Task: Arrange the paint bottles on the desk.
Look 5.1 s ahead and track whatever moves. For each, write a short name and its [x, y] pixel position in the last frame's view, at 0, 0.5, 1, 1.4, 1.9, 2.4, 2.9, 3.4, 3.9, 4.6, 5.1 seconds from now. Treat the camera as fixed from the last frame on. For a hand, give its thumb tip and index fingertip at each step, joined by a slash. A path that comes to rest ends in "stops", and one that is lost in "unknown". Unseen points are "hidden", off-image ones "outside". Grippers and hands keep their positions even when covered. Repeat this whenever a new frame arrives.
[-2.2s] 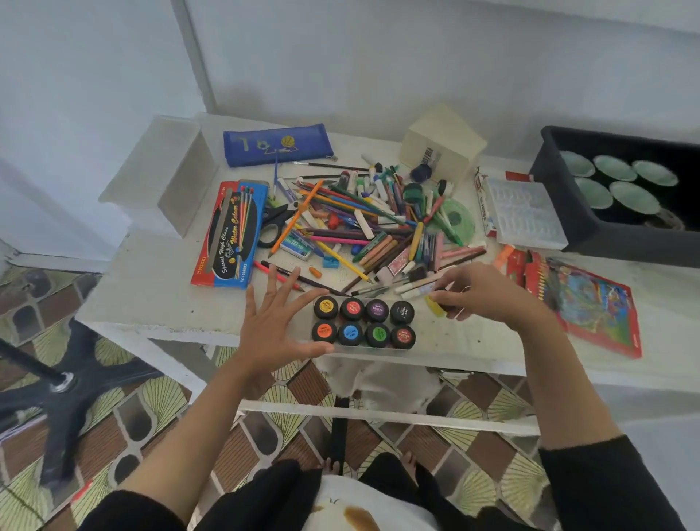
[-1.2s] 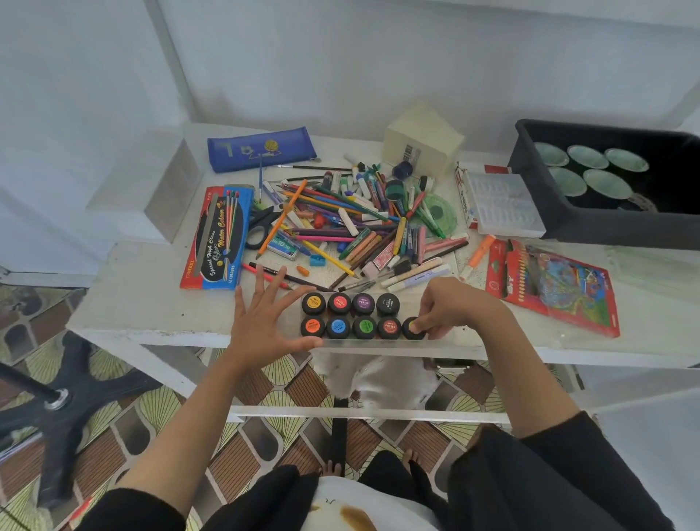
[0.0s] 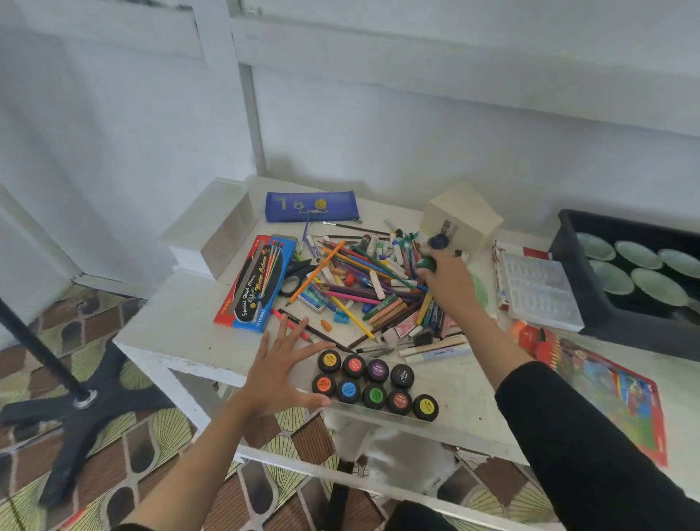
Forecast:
teal green paint bottle: [427, 266] [442, 364] [424, 382] stops
white paint bottle: [458, 260] [458, 260] [458, 260] [458, 260] [458, 260] [464, 258] [470, 256] [472, 360] [451, 408] [454, 413] [454, 413]
right hand: [421, 266]/[426, 251] [422, 376]/[436, 358] [424, 371]/[432, 372] [432, 358]/[437, 365] [461, 272]/[461, 275] [459, 262]/[452, 256] [470, 268]/[465, 258] [466, 368]/[474, 343] [447, 414]/[444, 391] [457, 356]/[452, 356] [461, 266]/[449, 257]

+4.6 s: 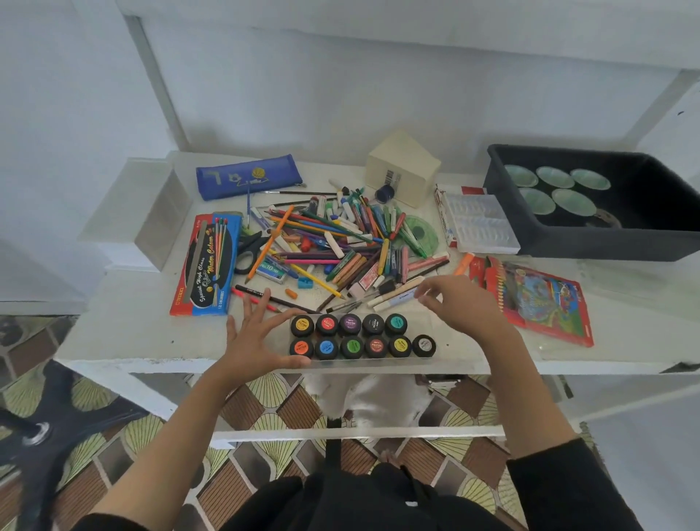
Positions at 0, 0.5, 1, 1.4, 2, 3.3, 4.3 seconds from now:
dark blue paint bottle: [385, 194] [385, 194] [384, 194] [381, 193] [418, 275] [418, 323] [418, 318]
left hand: [310, 363]/[303, 309] [317, 362]/[309, 304] [315, 359]/[304, 305] [317, 356]/[304, 302] [318, 357]/[304, 302] [323, 362]/[304, 309] [374, 292]/[382, 287]
right hand: [420, 294]/[415, 295] [409, 213]/[397, 206] [391, 191]/[387, 196] [381, 203]/[374, 187] [411, 284]/[412, 266] [416, 318]/[418, 310] [475, 301]/[470, 297]

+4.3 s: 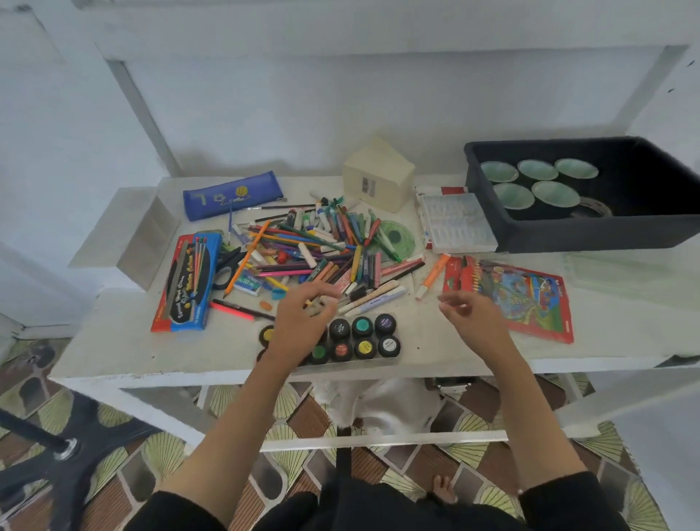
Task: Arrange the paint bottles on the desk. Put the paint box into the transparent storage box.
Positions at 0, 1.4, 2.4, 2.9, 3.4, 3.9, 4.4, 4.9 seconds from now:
clear paint box lid: [623, 272] outside [522, 266] [324, 322] [325, 338] stops
left hand: [333, 300]/[340, 295] [652, 256]/[641, 217] [457, 259]/[433, 221] [268, 324]/[250, 303] [263, 335]/[255, 322] [267, 341]/[261, 328] [267, 337]/[260, 349] [256, 338]/[260, 346]
right hand: [441, 303]/[437, 299] outside [619, 284]/[632, 271] [393, 318]/[400, 308] [391, 329]/[401, 328] [389, 330]/[397, 333] [389, 328]/[397, 338] [388, 329]/[401, 342]

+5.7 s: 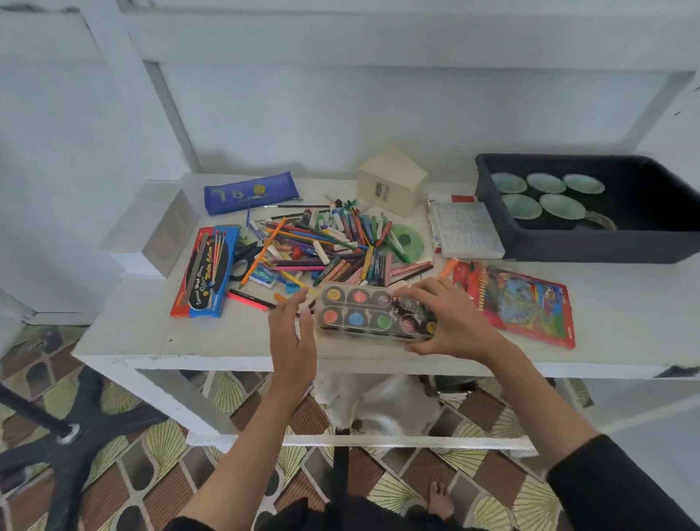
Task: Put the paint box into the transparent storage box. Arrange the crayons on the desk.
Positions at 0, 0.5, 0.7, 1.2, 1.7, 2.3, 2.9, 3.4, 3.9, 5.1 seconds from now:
yellow paint bottle: [431, 326] hidden hidden hidden outside outside outside outside outside hidden
clear paint box with bottles: [380, 314] [635, 297] [696, 308] outside outside outside outside outside outside hidden
clear paint box lid: [380, 310] [639, 292] outside outside outside outside outside outside outside hidden
clear plastic crayon tray: [516, 298] [516, 298] [516, 298] [516, 298] [516, 298] [513, 302] [532, 296] [582, 245] [478, 255] [294, 339]
left hand: [305, 305]/[307, 289] [543, 318]/[551, 305] [605, 321]/[615, 301] [624, 311]/[625, 287] [588, 286]/[594, 268] [530, 294]/[514, 257] [547, 291]/[531, 265] [555, 217]/[563, 230] [439, 252]/[445, 238] [269, 356]/[276, 328]
right hand: [406, 347]/[392, 293] [633, 335]/[664, 295] [691, 338]/outside outside [647, 310]/[648, 305] [597, 304]/[581, 289] [587, 297]/[574, 300] [596, 268]/[588, 261] [485, 299]/[494, 262] [315, 366]/[333, 331]

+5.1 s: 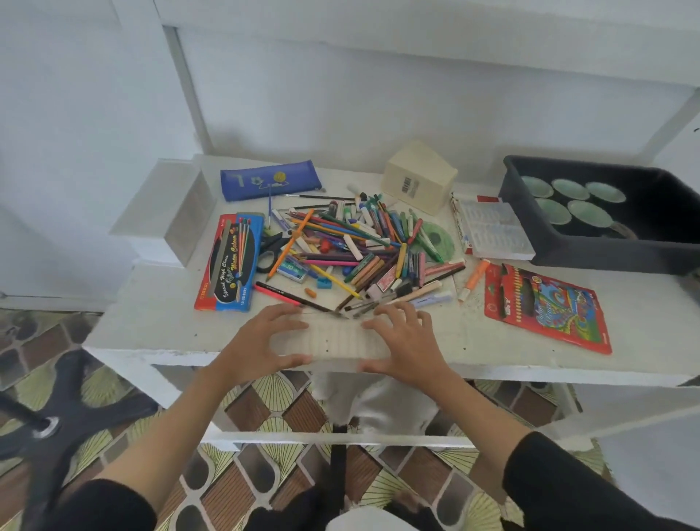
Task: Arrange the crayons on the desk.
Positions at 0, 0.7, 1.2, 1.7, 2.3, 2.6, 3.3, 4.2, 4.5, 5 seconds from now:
clear plastic crayon tray: [334, 338] [321, 336] [319, 336] [309, 337] [308, 337] [309, 336] [322, 329] stops
pale peach crayon: [351, 247] [350, 246] [343, 252] [304, 328] [294, 340] [293, 337] [292, 328] stops
white-wrapped orange crayon: hidden [302, 246] [302, 246] [302, 246] [302, 246] [302, 246] [298, 246] [312, 313] [303, 331] [303, 332]
left hand: [312, 356]/[311, 326] [307, 350]/[302, 301] [303, 353]/[302, 301] [302, 352]/[293, 293] [303, 358]/[298, 301] stops
right hand: [355, 367]/[369, 331] [353, 251]/[361, 250] [351, 260]/[349, 250] [310, 325]/[301, 317] [301, 355]/[301, 353] [307, 345]/[298, 346] [296, 244]/[297, 237] [310, 318]/[305, 310] [305, 344]/[300, 337] [302, 335]/[301, 333]

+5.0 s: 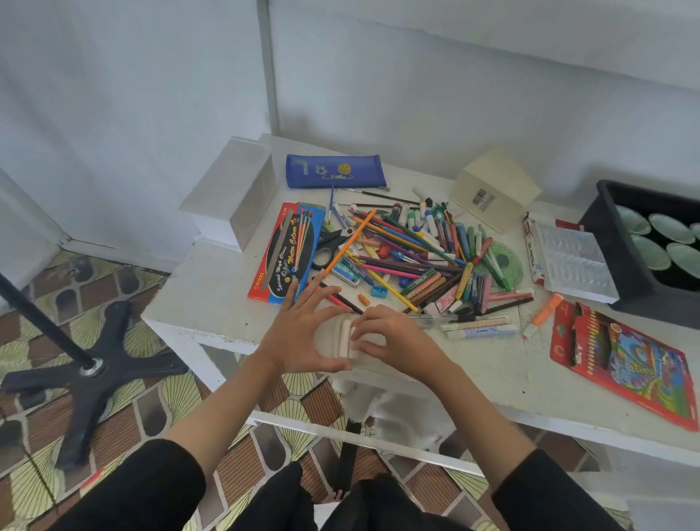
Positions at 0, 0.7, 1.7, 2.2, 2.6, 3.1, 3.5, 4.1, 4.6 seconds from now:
white-wrapped crayon: hidden [447, 256] [365, 339] stops
white-wrapped red crayon: hidden hidden hidden hidden hidden hidden [447, 266] [446, 285] [377, 334]
right hand: [354, 345]/[352, 342] [448, 257]/[449, 259] [369, 355]/[371, 352] [422, 290]/[415, 284] [449, 261]/[441, 259] [443, 262]/[440, 257] [450, 265]/[445, 257] [440, 285]/[441, 276] [376, 331]/[382, 333]

